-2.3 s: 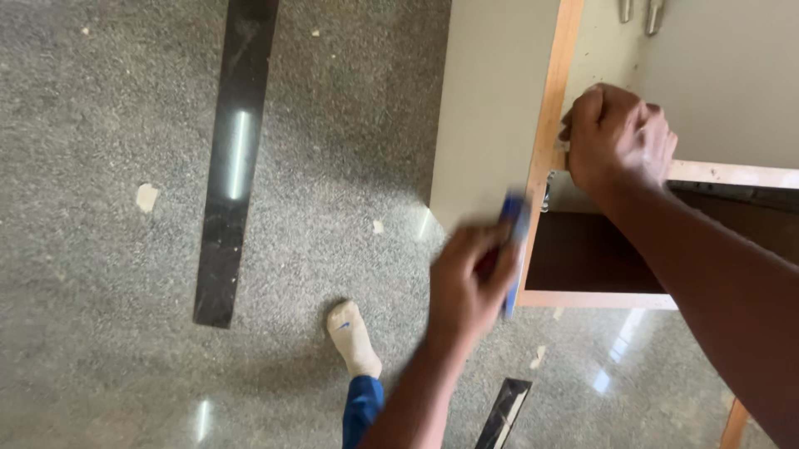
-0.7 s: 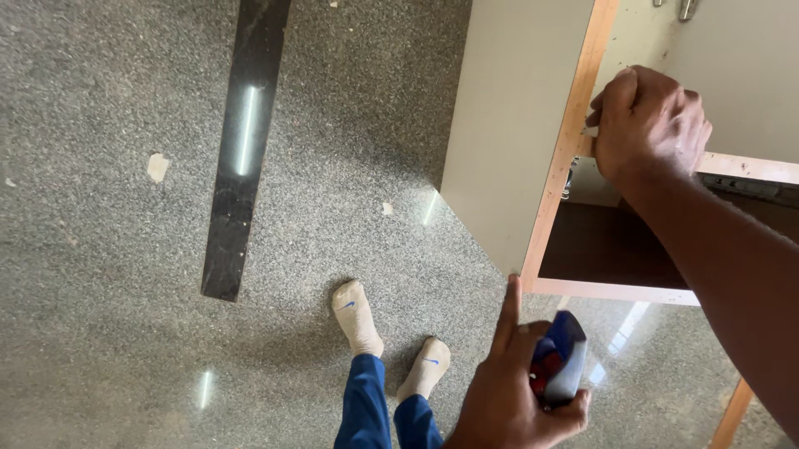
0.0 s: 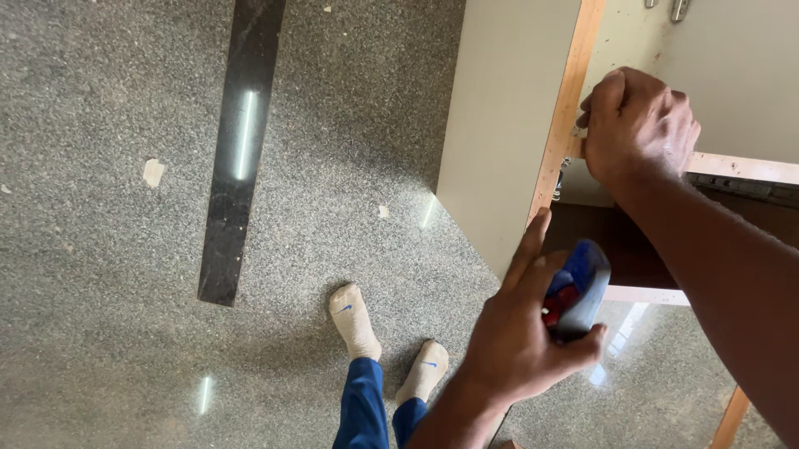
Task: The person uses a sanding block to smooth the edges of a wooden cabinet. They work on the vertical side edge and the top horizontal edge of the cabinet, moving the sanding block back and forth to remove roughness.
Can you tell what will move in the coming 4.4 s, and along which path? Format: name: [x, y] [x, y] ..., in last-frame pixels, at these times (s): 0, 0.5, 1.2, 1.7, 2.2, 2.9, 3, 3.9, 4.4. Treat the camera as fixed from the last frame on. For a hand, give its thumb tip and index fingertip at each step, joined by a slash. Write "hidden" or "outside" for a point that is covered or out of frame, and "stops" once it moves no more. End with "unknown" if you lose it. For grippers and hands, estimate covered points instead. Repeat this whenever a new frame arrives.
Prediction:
blue sanding block with red handle: [574, 292] [501, 298] [510, 256] [558, 94] outside outside outside outside outside
left hand: [604, 336]/[559, 258] [500, 297]/[497, 268] [518, 252]/[515, 230] [563, 84]/[565, 63] outside outside outside outside outside
right hand: [618, 74]/[590, 119] [615, 73]/[589, 120] [610, 76]/[593, 115] [606, 86]/[600, 124] [602, 43]/[580, 82] outside outside outside outside

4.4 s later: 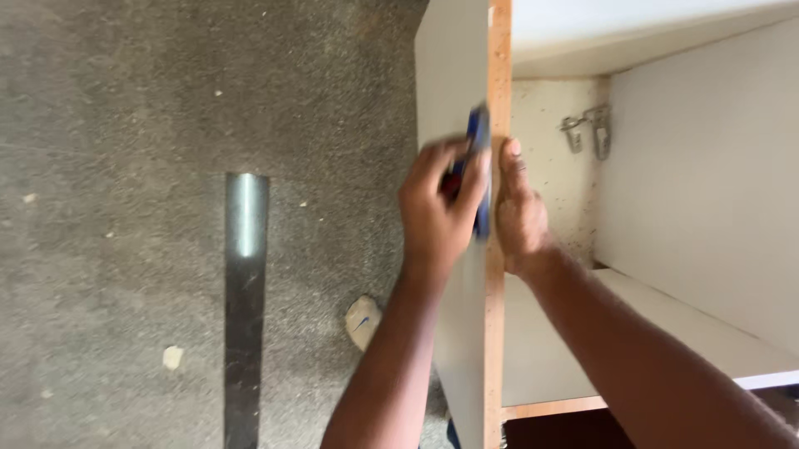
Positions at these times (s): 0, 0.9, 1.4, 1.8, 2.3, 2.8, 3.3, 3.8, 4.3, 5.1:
blue sanding block with red handle: [474, 172] [478, 268] [473, 387] [480, 312] [467, 188] [443, 353] [477, 427] [477, 423] [477, 431] [477, 324]
left hand: [477, 170]/[471, 158] [488, 255]/[481, 252] [480, 363]/[471, 347] [482, 312]/[473, 296] [462, 185]/[458, 167] [440, 342]/[440, 330] [478, 421]/[470, 402] [484, 417]/[476, 398] [488, 412]/[477, 396] [482, 323]/[470, 309]
right hand: [519, 150]/[482, 156] [520, 154]/[484, 157] [518, 155]/[476, 149] [525, 149]/[494, 142] [522, 147]/[507, 125] [500, 358]/[485, 336] [522, 285]/[511, 263] [515, 289]/[481, 268] [517, 293]/[474, 283] [516, 293]/[485, 267]

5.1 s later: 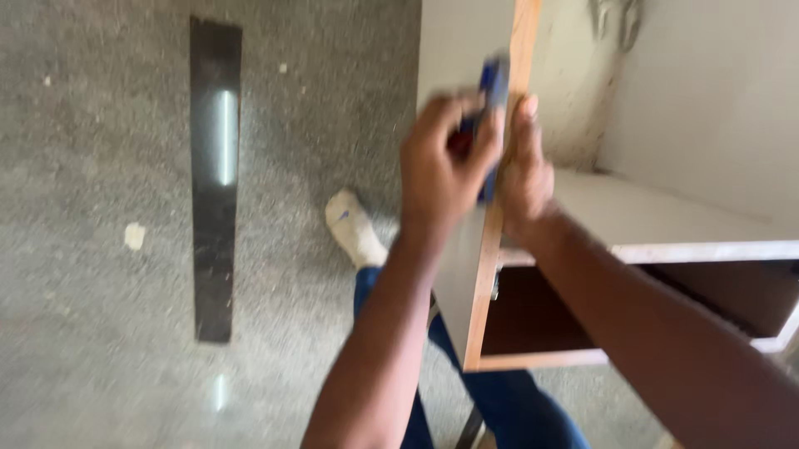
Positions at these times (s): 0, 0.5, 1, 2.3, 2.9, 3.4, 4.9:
blue sanding block with red handle: [487, 127] [488, 58] [499, 18] [423, 243] [488, 79] outside [413, 130]
left hand: [494, 124]/[481, 107] [501, 37]/[489, 28] [509, 11]/[489, 12] [422, 231]/[426, 221] [498, 69]/[489, 43] outside [414, 107]/[414, 105]
right hand: [534, 108]/[494, 101] [532, 106]/[484, 105] [533, 109]/[482, 108] [484, 327]/[474, 311] [539, 112]/[490, 103] outside [544, 61]/[503, 24]

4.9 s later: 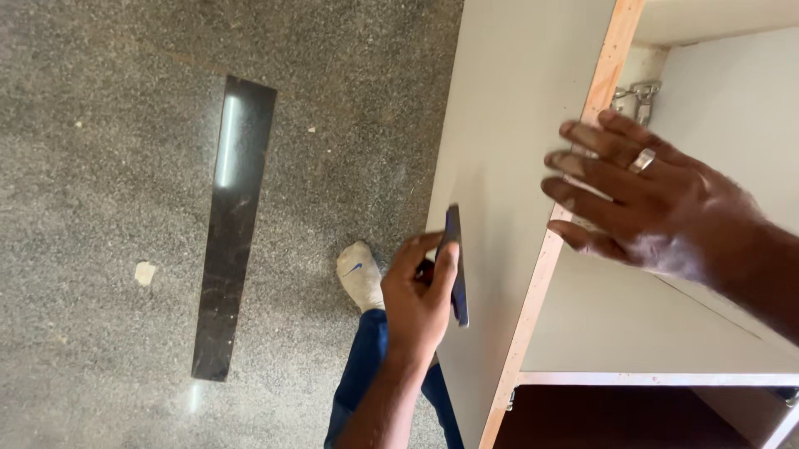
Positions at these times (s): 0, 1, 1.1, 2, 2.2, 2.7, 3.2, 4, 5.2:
blue sanding block with red handle: [451, 266] [496, 336] [508, 343] [545, 203] [525, 305] [538, 257] [568, 118] [529, 282] [521, 291]
left hand: [454, 248]/[453, 239] [494, 340]/[489, 315] [507, 358]/[503, 328] [540, 215]/[533, 197] [540, 290]/[530, 267] [553, 225]/[542, 210] [573, 112]/[559, 103] [539, 280]/[528, 259] [527, 292]/[516, 273]
right hand: [578, 228]/[545, 196] [546, 246]/[555, 213] [601, 192]/[560, 171] [629, 95]/[574, 98] [644, 93]/[586, 73] [643, 75]/[570, 71] [643, 68]/[560, 79] [616, 91]/[575, 87] unknown

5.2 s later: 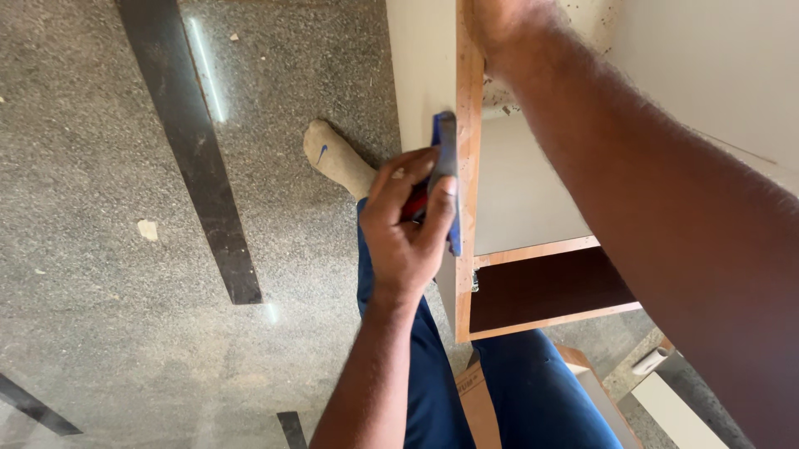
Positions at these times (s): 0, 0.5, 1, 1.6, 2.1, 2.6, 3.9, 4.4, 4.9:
blue sanding block with red handle: [441, 183] [396, 178] [439, 207] [443, 233] [438, 192] [444, 83] [437, 242] [392, 151] [423, 235]
left hand: [446, 184]/[435, 164] [401, 171]/[394, 155] [442, 203]/[438, 190] [449, 214]/[439, 198] [458, 157]/[441, 134] [454, 73]/[436, 56] [451, 227]/[438, 202] [395, 140]/[389, 124] [424, 233]/[416, 212]

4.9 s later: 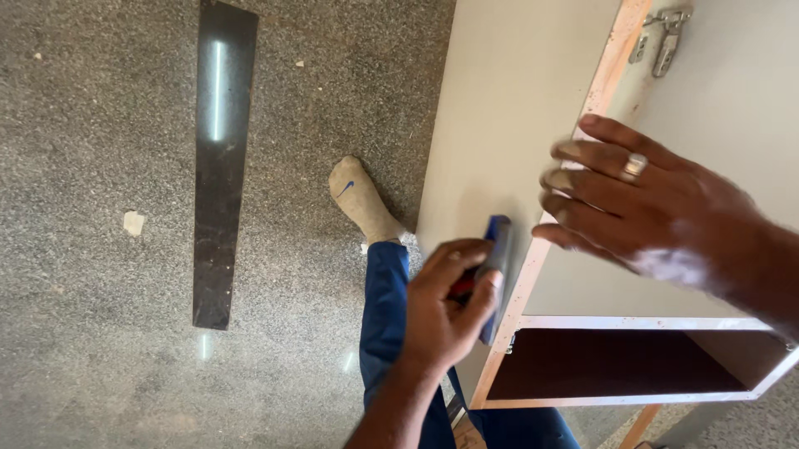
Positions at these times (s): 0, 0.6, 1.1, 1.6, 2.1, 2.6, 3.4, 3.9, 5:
blue sanding block with red handle: [489, 277] [563, 163] [592, 87] outside outside outside outside outside [602, 4]
left hand: [491, 275]/[486, 253] [562, 188]/[551, 161] [597, 95]/[582, 71] outside outside outside outside outside outside
right hand: [552, 225]/[565, 195] [659, 49]/[578, 56] [668, 5]/[595, 8] outside outside outside outside outside outside

